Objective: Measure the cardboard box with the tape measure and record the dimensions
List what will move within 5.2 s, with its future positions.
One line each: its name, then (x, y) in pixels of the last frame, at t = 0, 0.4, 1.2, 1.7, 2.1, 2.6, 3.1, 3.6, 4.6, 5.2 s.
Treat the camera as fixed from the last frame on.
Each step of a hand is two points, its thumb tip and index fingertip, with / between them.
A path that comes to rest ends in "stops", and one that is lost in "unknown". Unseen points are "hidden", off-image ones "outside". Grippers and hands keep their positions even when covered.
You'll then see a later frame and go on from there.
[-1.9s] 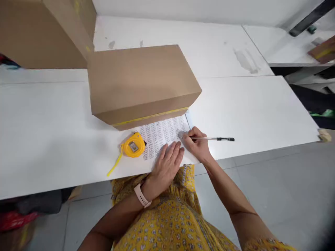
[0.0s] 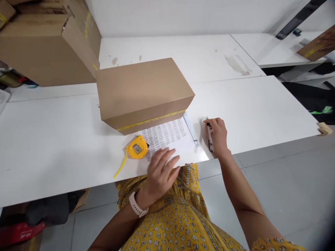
cardboard box with yellow tape stripe: (144, 95) (144, 95) (144, 95) (144, 95) (144, 95) (144, 95) (144, 95) (144, 95) (146, 81) (146, 82)
yellow tape measure: (137, 148) (143, 148) (65, 104) (68, 99) (70, 98) (142, 174) (172, 147) (146, 157) (149, 159) (162, 159)
left hand: (176, 164)/(180, 155) (150, 152)/(137, 136) (50, 88)/(69, 89) (58, 81)/(77, 89) (64, 80)/(83, 89) (143, 179)/(152, 151) (170, 137)/(172, 133) (146, 160)/(141, 135) (154, 165)/(149, 138) (170, 162)/(165, 146)
right hand: (207, 126)/(202, 123) (202, 132)/(197, 128) (187, 56)/(194, 70) (173, 71)/(177, 86) (170, 74)/(176, 87) (166, 34)/(170, 50) (140, 61)/(153, 67) (167, 20)/(161, 42) (176, 41)/(168, 50) (170, 48)/(150, 41)

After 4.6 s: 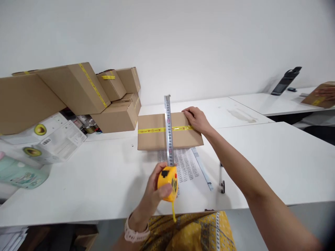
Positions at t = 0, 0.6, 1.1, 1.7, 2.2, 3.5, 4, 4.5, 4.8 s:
cardboard box with yellow tape stripe: (169, 130) (168, 131) (169, 131) (161, 143) (163, 136) stops
yellow tape measure: (168, 183) (178, 190) (180, 193) (180, 202) (180, 206) (159, 178) stops
black and clear pen: (222, 178) (222, 178) (222, 178) (222, 178) (222, 178) (242, 176) (212, 168) (223, 170) (221, 171)
left hand: (172, 184)/(168, 168) (185, 190)/(181, 179) (187, 200)/(180, 179) (187, 216)/(178, 188) (187, 220)/(180, 190) (199, 202)/(195, 183) (211, 214)/(201, 183) stops
right hand: (185, 112)/(182, 115) (183, 114)/(171, 112) (182, 113)/(174, 109) (179, 147)/(182, 134) (210, 117)/(206, 108) (218, 170)/(218, 166) (197, 170)/(199, 171) (199, 168)/(204, 173) (197, 171)/(204, 175)

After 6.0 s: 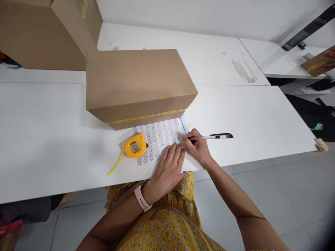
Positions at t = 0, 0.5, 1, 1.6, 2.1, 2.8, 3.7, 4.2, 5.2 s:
yellow tape measure: (135, 146) (135, 146) (135, 146) (135, 146) (135, 146) (135, 146) (135, 146) (135, 146) (149, 157)
black and clear pen: (208, 137) (208, 137) (208, 136) (209, 136) (209, 135) (209, 135) (210, 135) (219, 139) (208, 147)
right hand: (183, 136)/(188, 141) (183, 137)/(188, 142) (183, 137)/(189, 141) (185, 136)/(190, 141) (184, 137)/(190, 141) (185, 137)/(191, 140) (186, 136)/(192, 140) (204, 127)/(204, 126) (170, 150)/(165, 142)

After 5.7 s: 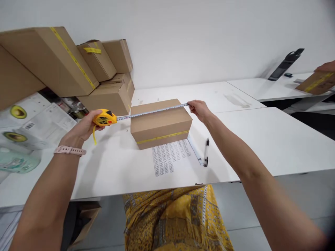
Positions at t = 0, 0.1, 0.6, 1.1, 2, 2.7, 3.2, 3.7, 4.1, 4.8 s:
yellow tape measure: (105, 118) (105, 120) (117, 118) (117, 120) (183, 151) (181, 173) (177, 186) (161, 173) (126, 147) (120, 125)
left hand: (105, 110)/(109, 115) (105, 113)/(109, 118) (117, 112)/(121, 115) (118, 118)/(122, 120) (188, 143)/(185, 145) (191, 188)/(186, 167) (182, 202)/(179, 172) (157, 183)/(164, 157) (127, 150)/(119, 139) (123, 127)/(115, 117)
right hand: (187, 103)/(191, 105) (183, 105)/(188, 106) (179, 108)/(179, 109) (181, 104)/(185, 108) (162, 104)/(164, 106) (183, 86)/(182, 90) (200, 152)/(197, 151) (176, 141)/(169, 139) (188, 126)/(189, 114) (177, 103)/(174, 96)

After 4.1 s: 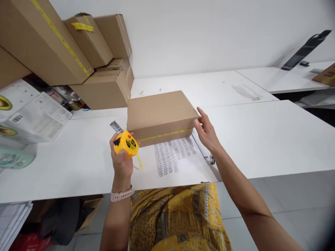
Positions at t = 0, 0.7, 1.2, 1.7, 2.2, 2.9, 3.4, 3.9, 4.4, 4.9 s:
cardboard box with yellow tape stripe: (162, 117) (165, 111) (162, 119) (161, 120) (162, 112) (163, 112) (162, 112) (158, 127) (159, 127) (154, 114)
yellow tape measure: (126, 144) (117, 120) (169, 113) (176, 114) (165, 167) (176, 171) (179, 177) (178, 182) stops
left hand: (127, 149)/(117, 135) (122, 122)/(111, 110) (174, 101)/(175, 103) (183, 104)/(179, 109) (171, 172)/(167, 153) (184, 178)/(176, 157) (186, 191)/(172, 161) (184, 199)/(178, 169) stops
right hand: (195, 121)/(197, 107) (183, 94)/(179, 85) (181, 98)/(177, 95) (178, 102)/(167, 91) (180, 93)/(168, 88) (180, 92)/(168, 87) (177, 92)/(173, 80) (172, 114)/(175, 96) (178, 139)/(178, 129) (182, 167)/(177, 162)

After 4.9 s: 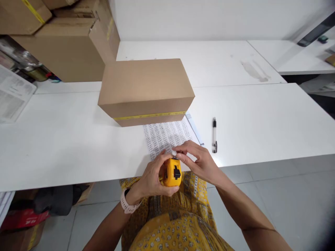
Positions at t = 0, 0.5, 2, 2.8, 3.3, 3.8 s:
yellow tape measure: (172, 172) (171, 169) (142, 143) stops
black and clear pen: (215, 135) (215, 135) (202, 156) (204, 154) stops
left hand: (179, 189)/(176, 158) (178, 185)/(164, 147) (178, 170)/(179, 158) (181, 171)/(179, 159) stops
right hand: (179, 157)/(173, 151) (209, 130)/(207, 129) (177, 149)/(180, 147) (177, 151)/(183, 155) stops

